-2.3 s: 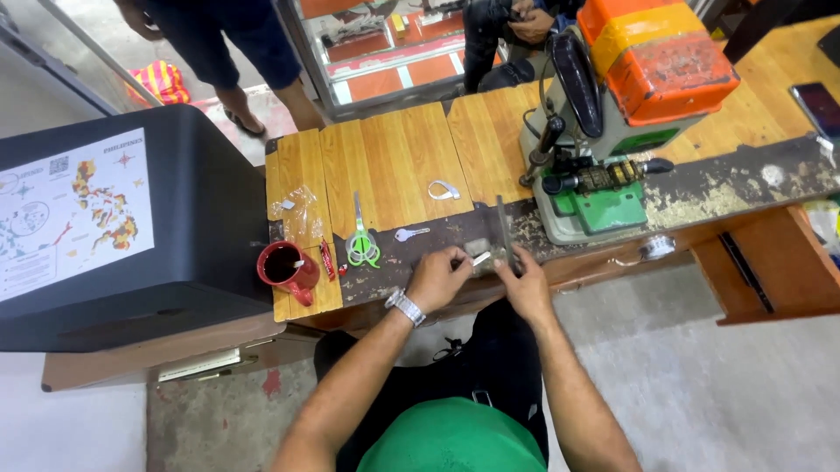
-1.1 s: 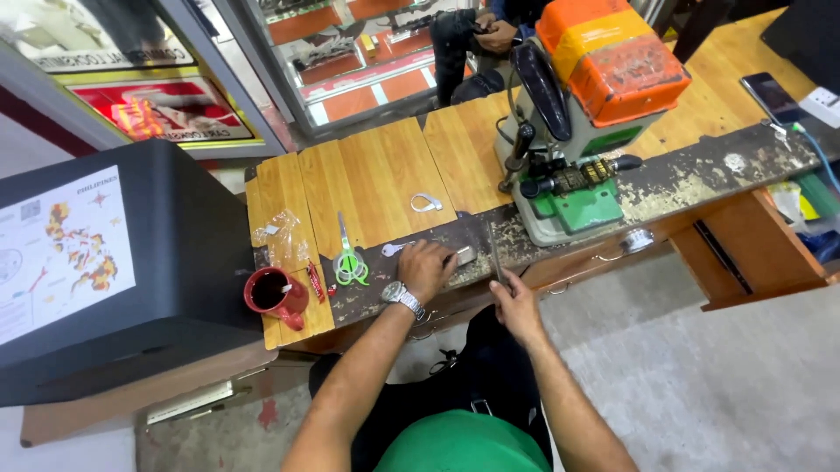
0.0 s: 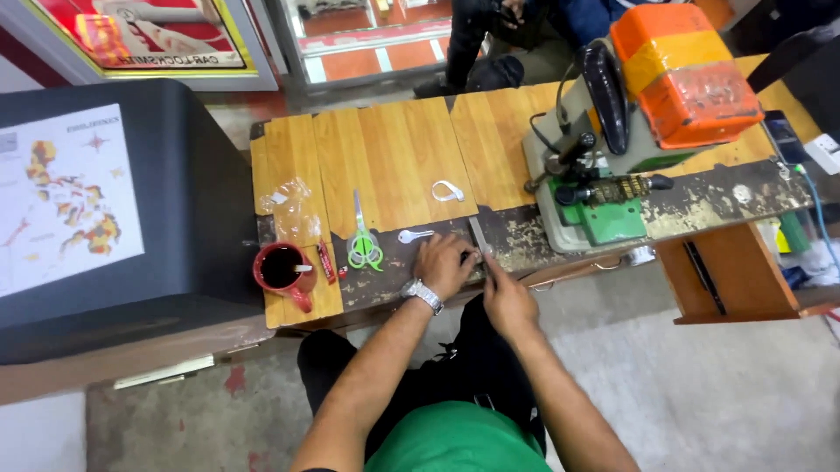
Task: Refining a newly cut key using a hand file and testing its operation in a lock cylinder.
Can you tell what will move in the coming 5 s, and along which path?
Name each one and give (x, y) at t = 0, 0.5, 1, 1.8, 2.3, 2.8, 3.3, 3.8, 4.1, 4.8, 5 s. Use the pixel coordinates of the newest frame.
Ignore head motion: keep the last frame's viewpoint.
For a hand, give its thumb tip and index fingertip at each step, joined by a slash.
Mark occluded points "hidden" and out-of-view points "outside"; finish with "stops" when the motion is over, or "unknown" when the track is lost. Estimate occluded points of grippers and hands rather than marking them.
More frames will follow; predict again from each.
flat metal hand file with black handle: (482, 248) (489, 254) (494, 257) (490, 253) (481, 246) (475, 263) (467, 239) (484, 276) (503, 248) (507, 220) (507, 220)
right hand: (488, 281)/(485, 257) (494, 292)/(491, 266) (501, 298)/(498, 276) (496, 289)/(492, 264) (487, 280)/(481, 256) (485, 306)/(480, 278) (475, 274)/(471, 250) (494, 317)/(489, 291) (508, 283)/(509, 261) (457, 222)/(454, 211) (410, 242)/(399, 225)

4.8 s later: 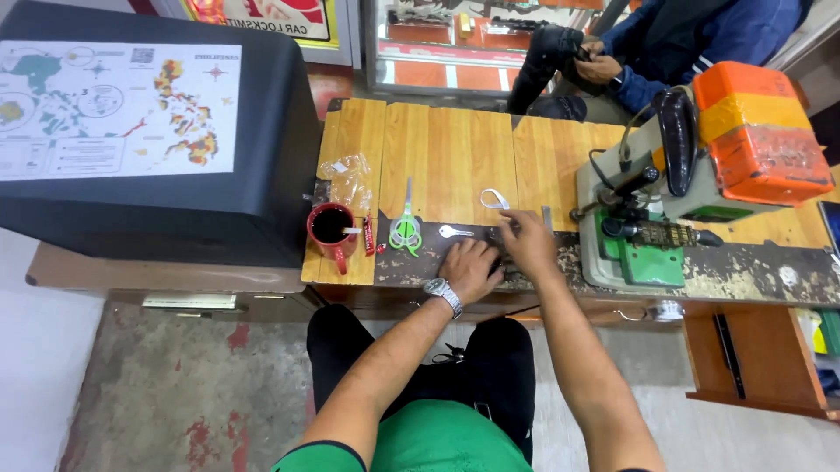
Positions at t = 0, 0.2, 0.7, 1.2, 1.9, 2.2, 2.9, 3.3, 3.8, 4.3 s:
small white magnifying glass: (493, 199) (493, 199) (493, 199) (493, 199) (497, 196) (516, 230) (519, 258) stops
right hand: (501, 224)/(501, 213) (452, 232)/(445, 214) (446, 239)/(451, 228) (471, 219)/(470, 209) (496, 207)/(506, 201) (527, 234)/(528, 226) (533, 258)/(532, 252) stops

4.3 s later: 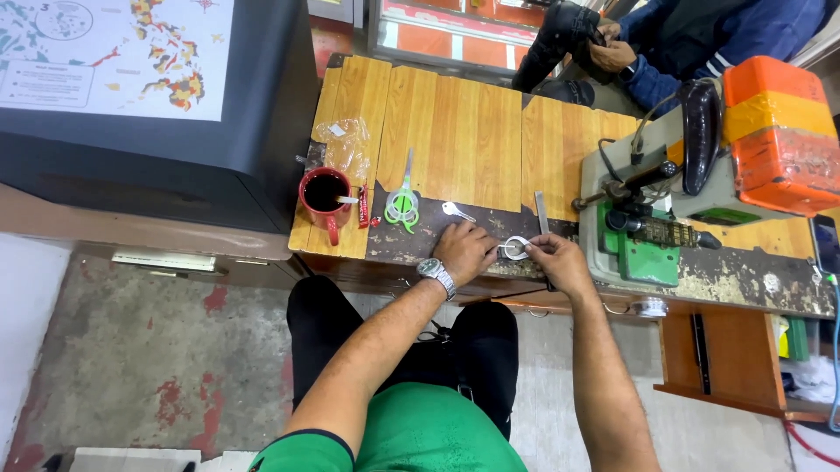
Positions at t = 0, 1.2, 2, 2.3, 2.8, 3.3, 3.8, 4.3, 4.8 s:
small white magnifying glass: (517, 248) (517, 247) (517, 247) (519, 246) (495, 181) (481, 175) stops
right hand: (527, 249)/(530, 244) (528, 249)/(531, 245) (529, 249)/(530, 244) (534, 248)/(534, 243) (505, 179)/(510, 174) (545, 259)/(557, 241) stops

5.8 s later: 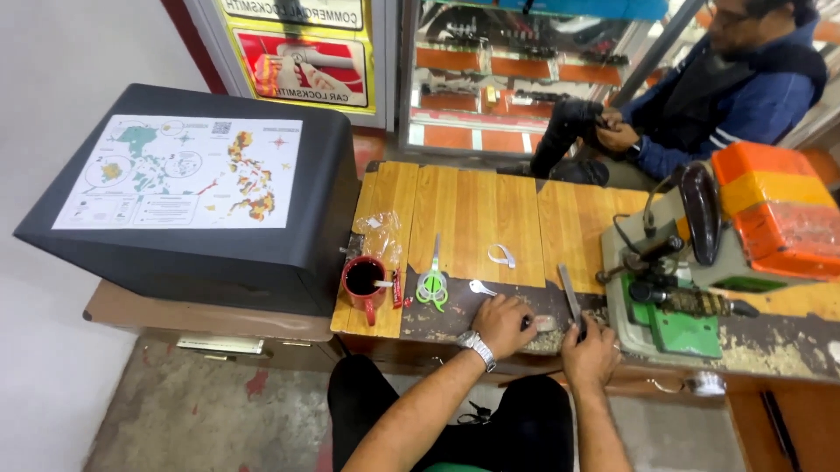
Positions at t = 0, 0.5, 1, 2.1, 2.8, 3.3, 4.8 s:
flat metal hand file with black handle: (571, 298) (567, 306) (588, 333) (575, 333) (546, 318) (539, 313) (550, 311)
right hand: (574, 328)/(585, 314) (571, 334)/(581, 327) (595, 347)/(579, 350) (576, 362)/(578, 332) (549, 342)/(552, 318) (537, 344)/(540, 321) (550, 343)/(556, 318)

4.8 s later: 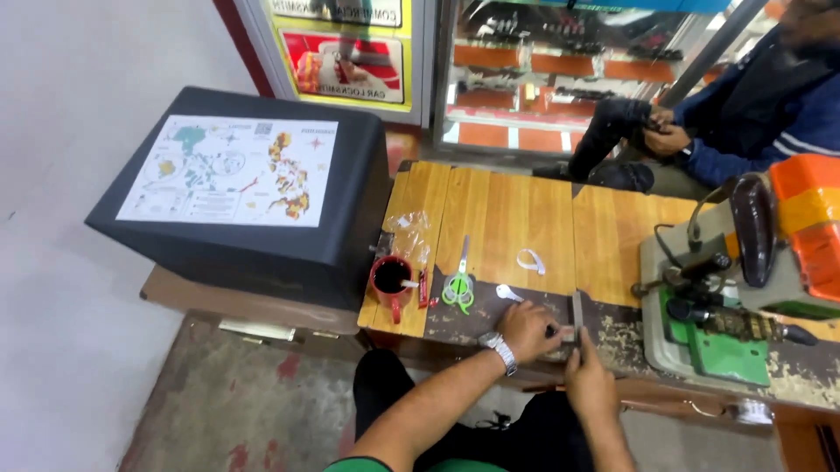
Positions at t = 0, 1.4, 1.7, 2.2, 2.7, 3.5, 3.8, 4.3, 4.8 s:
flat metal hand file with black handle: (577, 321) outside (649, 348) (622, 341) (616, 344) (607, 338) (605, 338) (598, 344) (595, 344)
right hand: (575, 354)/(583, 329) (778, 370)/(739, 395) (621, 332)/(601, 343) (604, 334)/(597, 353) (604, 334)/(596, 348) (601, 337)/(594, 354) (599, 337)/(596, 358) (594, 337)/(592, 354) (589, 342)/(592, 356)

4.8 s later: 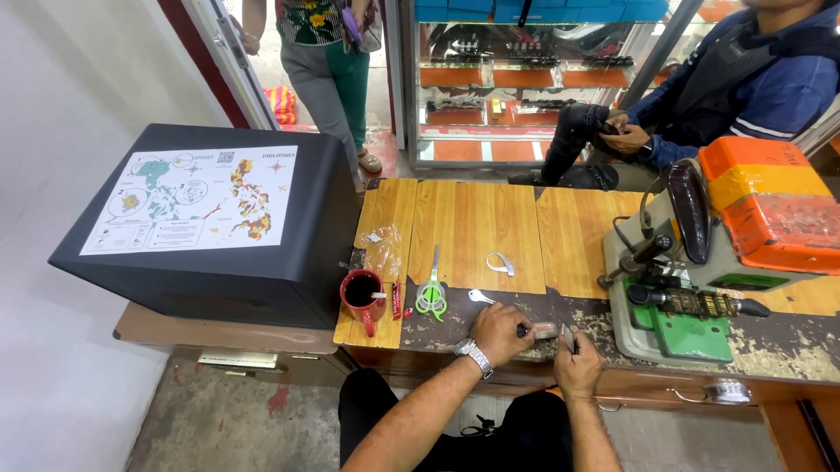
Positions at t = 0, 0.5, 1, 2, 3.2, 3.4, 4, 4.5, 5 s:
flat metal hand file with black handle: (568, 338) (567, 338) (565, 338) (564, 336) (585, 335) (549, 341) (532, 340) (545, 316) (540, 339)
right hand: (562, 337)/(567, 350) (562, 336)/(566, 349) (561, 334)/(564, 347) (561, 332)/(566, 346) (579, 337)/(573, 327) (550, 368)/(558, 340) (536, 382)/(535, 354) (545, 352)/(546, 329) (540, 381)/(541, 355)

